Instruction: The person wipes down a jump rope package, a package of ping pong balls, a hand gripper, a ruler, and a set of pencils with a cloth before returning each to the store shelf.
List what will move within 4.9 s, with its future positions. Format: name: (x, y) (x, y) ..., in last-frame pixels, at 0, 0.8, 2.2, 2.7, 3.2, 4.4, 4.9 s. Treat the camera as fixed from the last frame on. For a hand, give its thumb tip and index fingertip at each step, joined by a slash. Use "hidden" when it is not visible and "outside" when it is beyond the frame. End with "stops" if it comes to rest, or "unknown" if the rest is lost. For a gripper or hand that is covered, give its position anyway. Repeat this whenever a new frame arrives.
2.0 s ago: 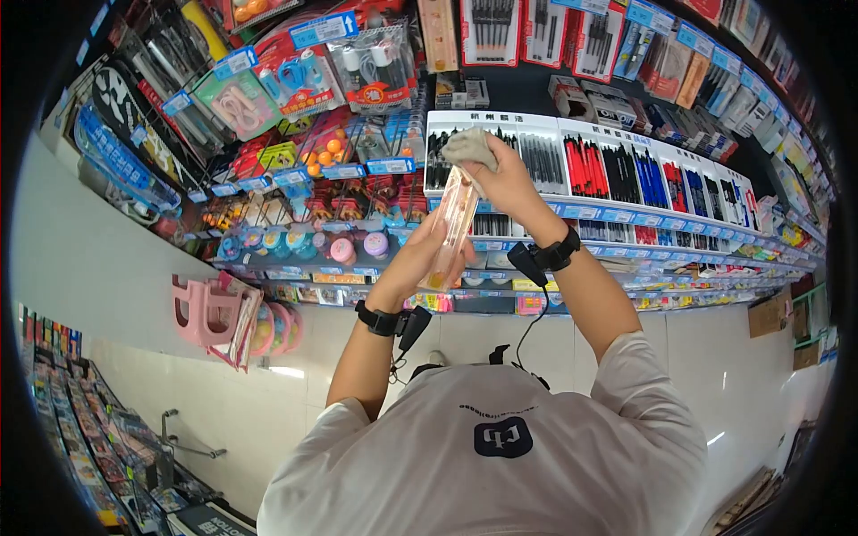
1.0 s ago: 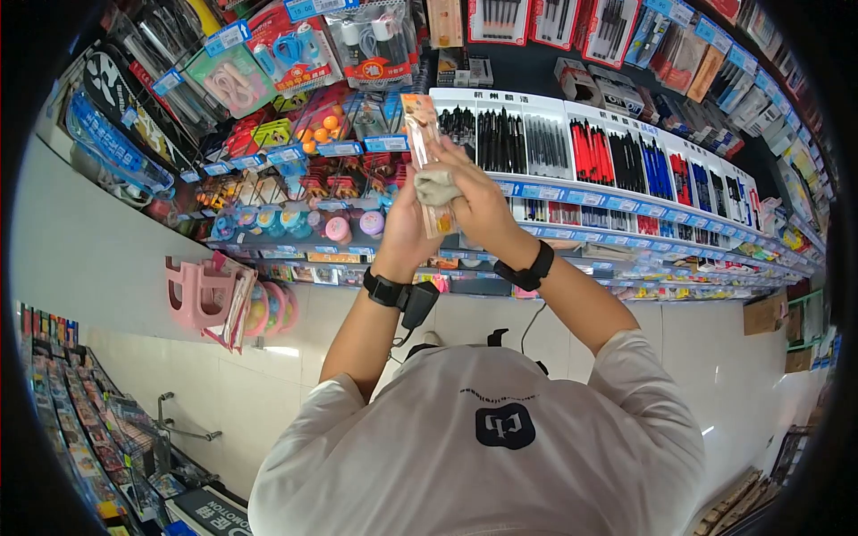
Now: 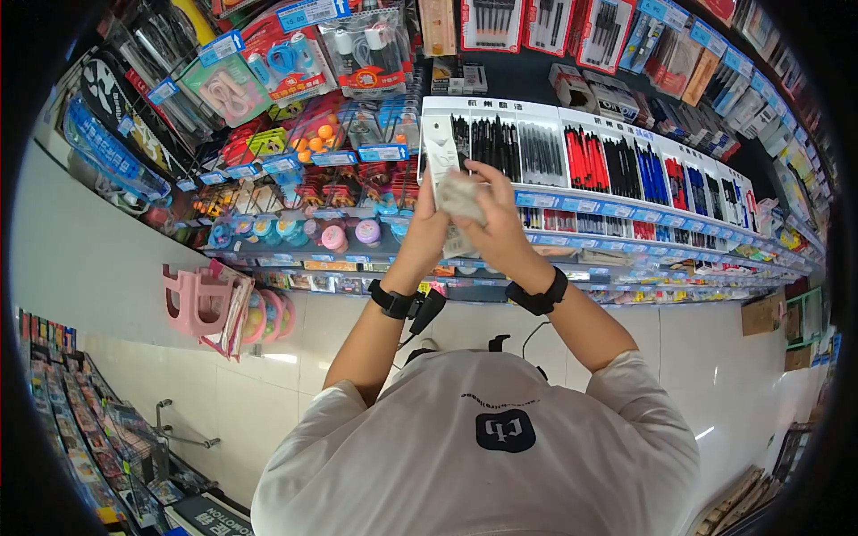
peach ruler package: (446, 182) (479, 211) (405, 177) (443, 93) (438, 48) (442, 24) (437, 19)
beige cleaning cloth: (463, 197) (501, 137) (454, 238) (473, 72) (470, 18) outside (474, 62)
left hand: (454, 200)/(449, 170) (483, 233)/(486, 185) (383, 164)/(404, 148) (436, 102)/(421, 54) outside outside (433, 38)/(426, 30)
right hand: (460, 212)/(457, 177) (494, 155)/(494, 125) (477, 234)/(443, 218) (443, 74)/(456, 57) (439, 21)/(447, 13) outside (468, 41)/(484, 41)

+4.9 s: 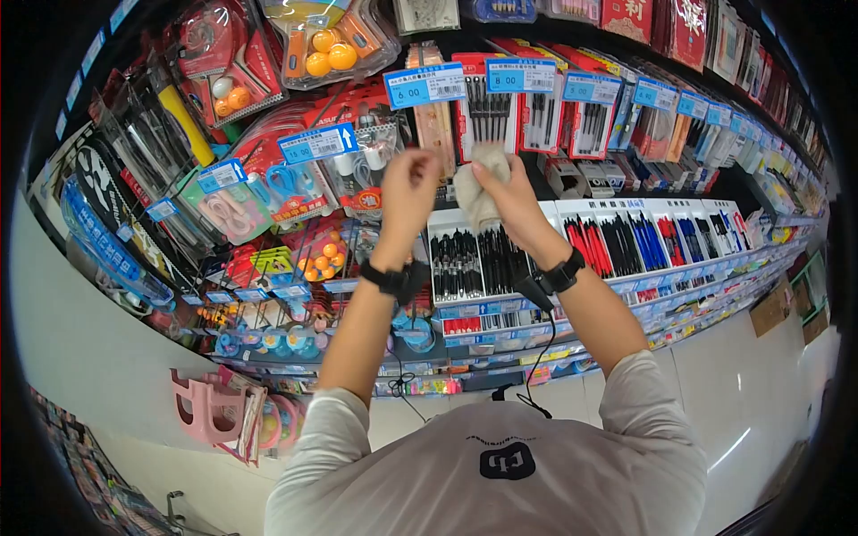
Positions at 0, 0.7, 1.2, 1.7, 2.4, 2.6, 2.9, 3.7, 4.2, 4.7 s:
beige cleaning cloth: (481, 185) (488, 325) (554, 337) (603, 343) (560, 329) (535, 301) (518, 302) (492, 252) (553, 198) hidden
left hand: (438, 164)/(430, 153) (464, 304)/(471, 308) (554, 328)/(553, 315) (566, 334)/(574, 323) (545, 322)/(546, 319) (518, 305)/(532, 303) (502, 306)/(505, 294) (498, 256)/(505, 252) (558, 214)/(544, 203) unknown
right hand: (476, 166)/(486, 157) (502, 300)/(504, 293) (567, 326)/(559, 317) (639, 311)/(627, 315) (577, 314)/(575, 299) (531, 331)/(530, 308) (527, 300)/(537, 277) (516, 280)/(511, 241) (561, 205)/(547, 153) unknown

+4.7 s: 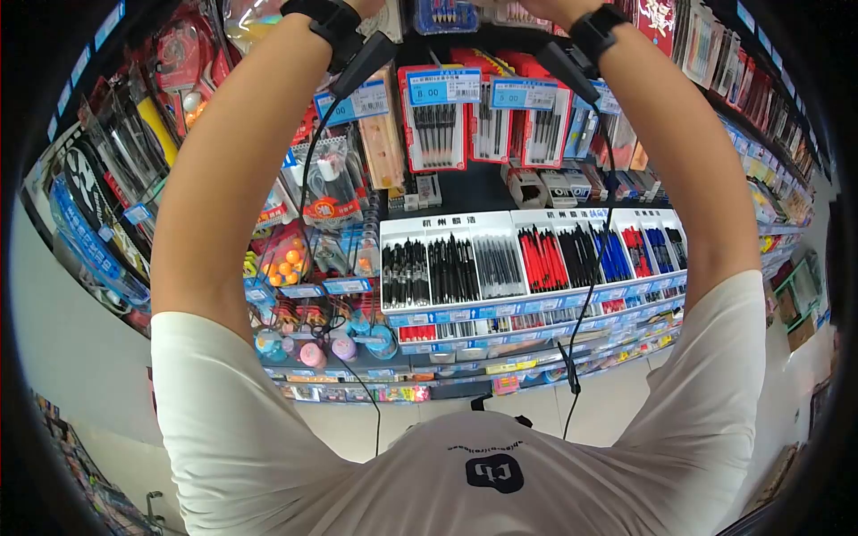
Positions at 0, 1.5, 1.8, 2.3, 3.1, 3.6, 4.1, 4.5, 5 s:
beige cleaning cloth: hidden outside outside (529, 189) (534, 289) (516, 350) (484, 341) (481, 354) (486, 358)
blue pencil set package: (445, 13) outside outside (443, 177) (496, 341) (483, 359) (443, 335) (437, 333) (422, 320)

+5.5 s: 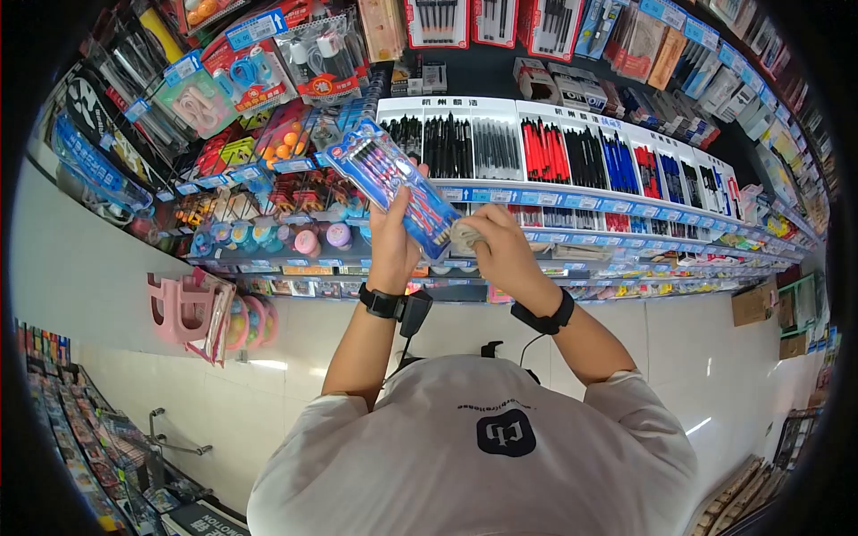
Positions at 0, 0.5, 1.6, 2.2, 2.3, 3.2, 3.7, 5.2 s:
beige cleaning cloth: (464, 234) (475, 220) (466, 260) (464, 174) (456, 217) (517, 158) (508, 182) (502, 218)
blue pencil set package: (395, 188) (426, 201) (400, 196) (460, 217) (444, 203) (486, 221) (476, 202) (448, 194)
left hand: (411, 187)/(402, 162) (435, 198)/(438, 173) (398, 187)/(415, 179) (438, 200)/(481, 202) (424, 195)/(467, 195) (459, 227)/(499, 234) (469, 223)/(460, 189) (449, 208)/(444, 202)
right hand: (478, 239)/(463, 222) (488, 228)/(474, 215) (479, 261)/(459, 248) (463, 186)/(463, 168) (456, 219)/(452, 202) (514, 140)/(512, 136) (503, 167)/(510, 153) (498, 213)/(500, 199)

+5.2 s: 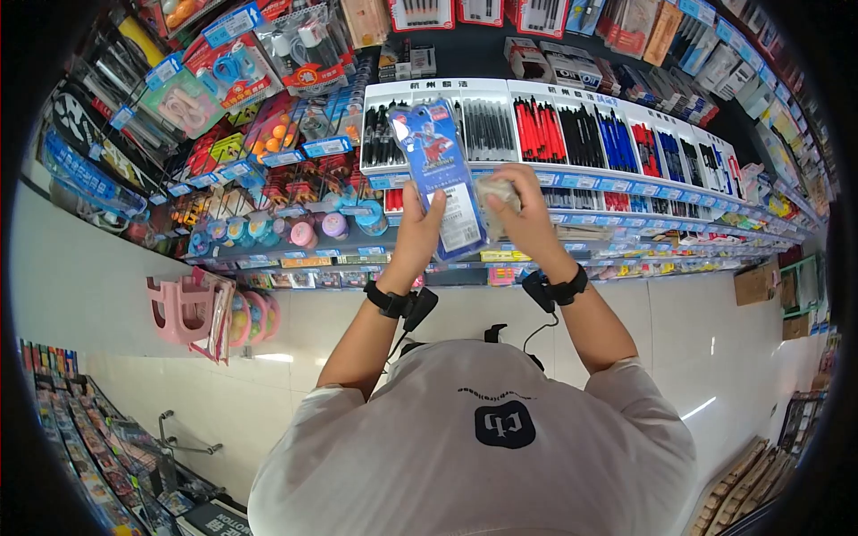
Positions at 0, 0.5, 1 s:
beige cleaning cloth: (496, 201) (484, 168) (483, 171)
blue pencil set package: (440, 178) (482, 213) (480, 216)
left hand: (441, 193)/(436, 186) (486, 231)/(471, 189) (482, 236)/(471, 194)
right hand: (492, 195)/(493, 181) (498, 167)/(493, 144) (501, 170)/(490, 150)

